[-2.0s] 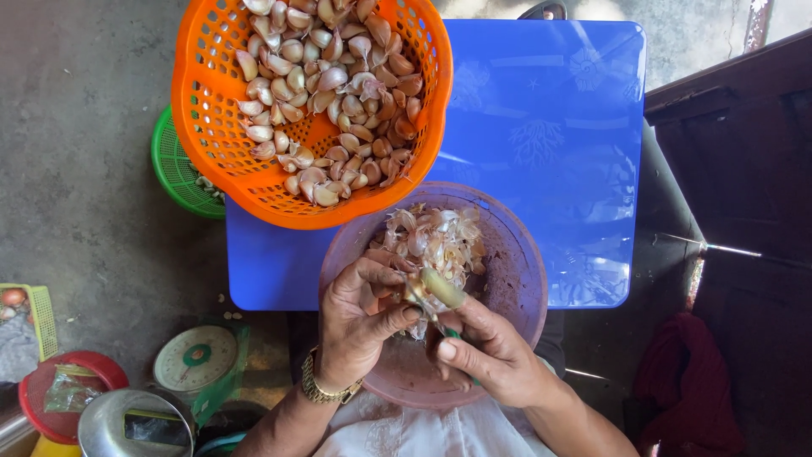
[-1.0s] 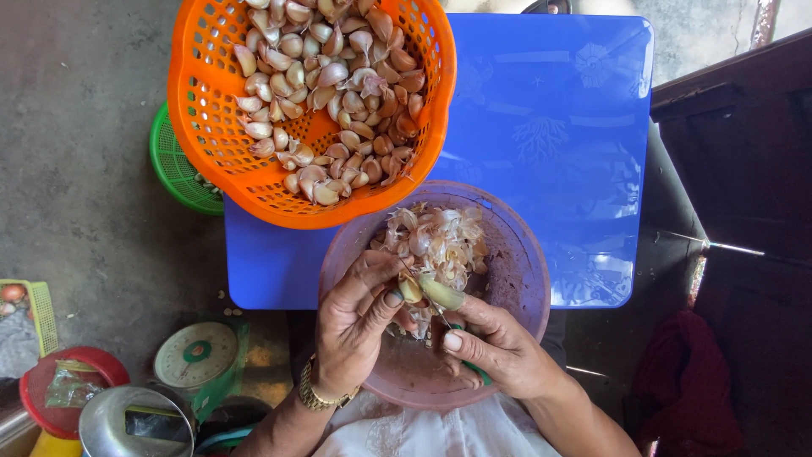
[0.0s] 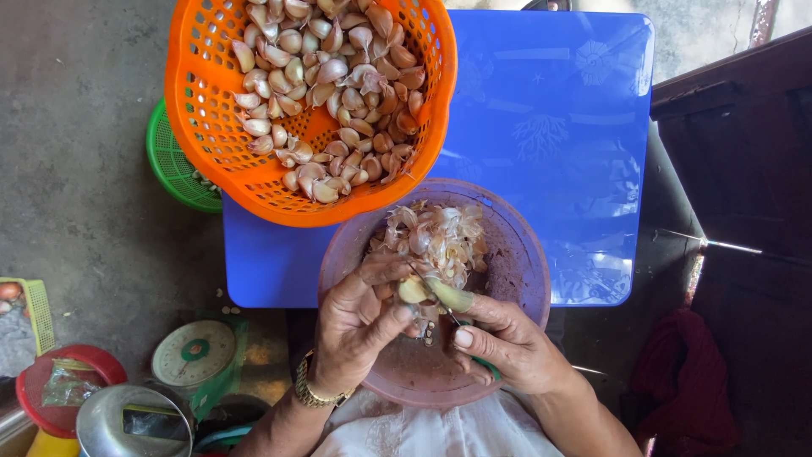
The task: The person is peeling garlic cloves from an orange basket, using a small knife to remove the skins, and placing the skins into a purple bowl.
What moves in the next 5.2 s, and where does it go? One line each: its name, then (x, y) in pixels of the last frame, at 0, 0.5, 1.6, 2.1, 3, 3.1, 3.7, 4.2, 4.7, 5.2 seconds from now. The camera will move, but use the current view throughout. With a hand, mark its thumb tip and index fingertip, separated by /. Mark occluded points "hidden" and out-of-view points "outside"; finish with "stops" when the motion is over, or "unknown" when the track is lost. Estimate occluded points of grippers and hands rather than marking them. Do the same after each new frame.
small knife with green handle: (454, 322) (474, 301) (433, 330) (451, 312) (426, 332) (425, 332) (427, 331) (428, 322) (443, 327) (442, 326)
garlic clove: (412, 291) (391, 284) (417, 306) (415, 316) (411, 302) (408, 301) (409, 304) (419, 308) stops
left hand: (408, 311)/(409, 272) (386, 299)/(387, 274) (416, 327)/(404, 304) (411, 328)/(411, 297) (404, 327)/(403, 289) (402, 328)/(398, 281) (404, 329)/(396, 296) (419, 331)/(402, 312) (411, 326)/(404, 295) (419, 328)/(410, 304)
right hand: (459, 340)/(434, 286) (482, 330)/(469, 269) (444, 356)/(424, 289) (452, 333)/(431, 273) (440, 360)/(421, 286) (439, 359)/(420, 285) (439, 361)/(420, 289) (438, 353)/(418, 299) (460, 357)/(425, 288) (460, 356)/(424, 289)

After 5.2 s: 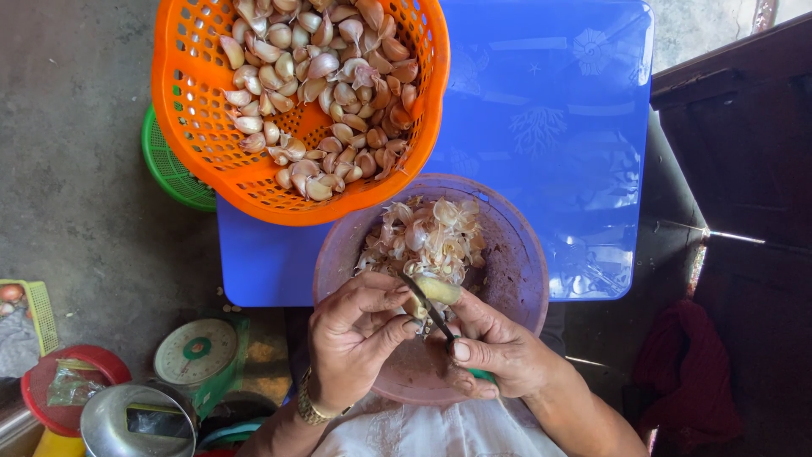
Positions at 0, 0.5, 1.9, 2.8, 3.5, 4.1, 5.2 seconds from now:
small knife with green handle: (439, 322) (452, 335) (428, 321) (429, 330) (424, 322) (460, 323) (416, 331)
garlic clove: (417, 307) (416, 302) (419, 305) (415, 304) (416, 307) (404, 300) (401, 304)
left hand: (415, 325)/(406, 301) (414, 325)/(400, 293) (416, 325)/(395, 305) (410, 326)/(392, 298) (414, 323)/(397, 300) (396, 318)/(394, 283) (398, 327)/(383, 294)
right hand: (457, 353)/(421, 285) (450, 356)/(424, 284) (441, 356)/(418, 297) (441, 361)/(424, 292) (436, 351)/(412, 294) (459, 340)/(435, 271) (430, 359)/(407, 291)

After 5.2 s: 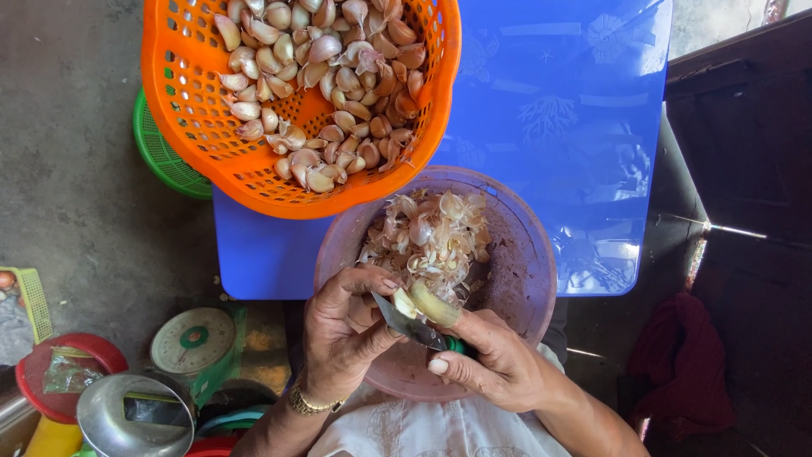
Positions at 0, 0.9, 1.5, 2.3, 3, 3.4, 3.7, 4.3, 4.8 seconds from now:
small knife with green handle: (420, 331) (434, 331) (493, 284) (465, 262) (455, 280) (437, 304) (435, 310) (434, 298) (445, 292)
garlic clove: (405, 303) (399, 306) (124, 167) hidden hidden hidden hidden hidden hidden
garlic clove: (318, 182) (318, 182) (318, 182) (345, 211) (388, 258) (426, 279) (425, 286) (421, 299) (408, 291)
left hand: (402, 328)/(386, 293) (392, 326)/(384, 293) (121, 170)/(111, 161) (323, 137)/(338, 146) (379, 274)/(380, 253) (408, 299)/(403, 274) (415, 307)/(405, 274) (434, 309)/(412, 286) (393, 286)/(405, 271)
right hand: (434, 360)/(411, 289) (448, 360)/(424, 292) (466, 307)/(456, 265) (455, 317)/(476, 227) (470, 322)/(456, 255) (454, 340)/(438, 269) (447, 342)/(434, 269) (453, 331)/(428, 284) (462, 328)/(442, 266)

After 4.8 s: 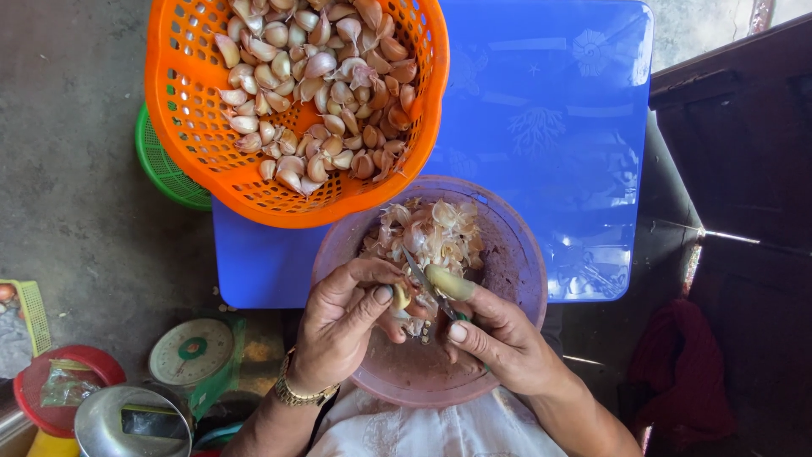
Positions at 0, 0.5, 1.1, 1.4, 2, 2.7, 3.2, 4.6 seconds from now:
small knife with green handle: (438, 298) (424, 315) (423, 320) (422, 321) (432, 307) (419, 307) (430, 296) (432, 268)
garlic clove: (401, 297) (408, 293) (403, 292) (407, 297) (405, 300) (423, 317) (392, 305) hidden
left hand: (386, 293)/(398, 278) (411, 320)/(390, 281) (400, 320)/(387, 282) (408, 321)/(392, 290) (400, 318)/(395, 284) (420, 339)/(407, 315) (384, 320)/(388, 284) (228, 171)/(213, 156)
right hand: (454, 333)/(435, 273) (442, 347)/(421, 283) (445, 353)/(426, 277) (439, 351)/(420, 284) (451, 345)/(430, 281) (438, 339)/(419, 285) (445, 334)/(436, 258) (439, 310)/(454, 229)

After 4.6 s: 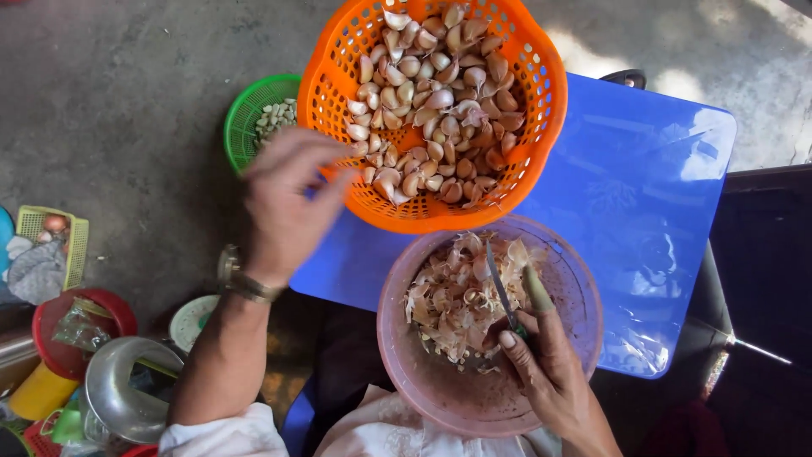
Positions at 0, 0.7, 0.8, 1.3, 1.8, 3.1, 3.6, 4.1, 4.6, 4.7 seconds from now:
small knife with green handle: (504, 297) (518, 300) (519, 309) (491, 336) (504, 342) (516, 357) (509, 354) (522, 331) (497, 366) (497, 367)
garlic clove: hidden (446, 184) (459, 232) (487, 312) (478, 321) (479, 321) (477, 325) (477, 327) (491, 340) (490, 341)
left hand: (357, 167)/(354, 152) (446, 190)/(454, 171) (466, 239)/(468, 219) (483, 328)/(474, 304) (488, 354)/(477, 312) (472, 330)/(477, 299) (471, 334)/(471, 305) (465, 335)/(484, 317) (485, 364)/(478, 344) (486, 364)/(477, 344)
right hand: (504, 338)/(531, 267) (522, 344)/(521, 286) (525, 349)/(522, 289) (500, 372)/(493, 310) (508, 358)/(493, 301) (516, 349)/(505, 291) (512, 367)/(489, 313) (526, 353)/(538, 281) (509, 405)/(503, 330) (509, 406)/(501, 330)

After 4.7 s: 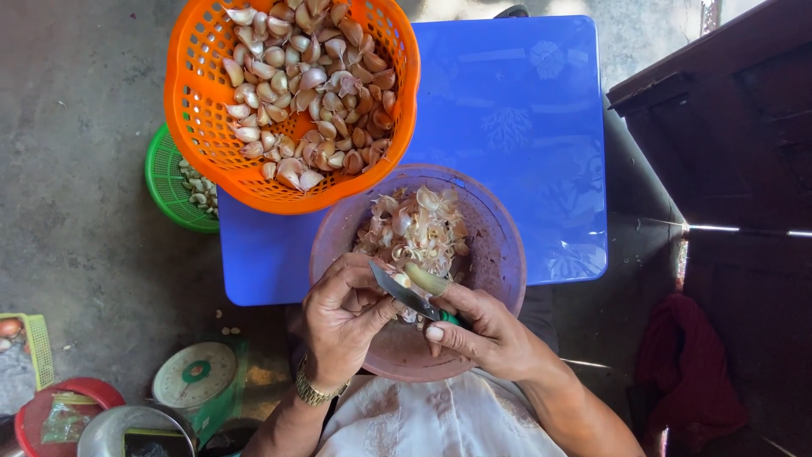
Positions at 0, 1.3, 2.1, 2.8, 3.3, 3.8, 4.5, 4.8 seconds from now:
small knife with green handle: (415, 301) (439, 244) (425, 241) (435, 259) (504, 224) (478, 242) (441, 255) (438, 284)
garlic clove: hidden hidden (314, 184) (388, 232) hidden hidden (399, 267) (391, 257)
left hand: (401, 301)/(391, 287) (203, 164)/(190, 156) (308, 184)/(319, 186) (365, 245)/(375, 215) (377, 239)/(379, 234) (360, 260)/(368, 259) (406, 280)/(405, 259) (393, 271)/(389, 242)
right hand: (431, 331)/(413, 268) (426, 278)/(416, 232) (429, 275)/(436, 203) (441, 280)/(422, 228) (496, 260)/(493, 200) (473, 278)/(464, 223) (442, 290)/(439, 229) (447, 293)/(423, 243)

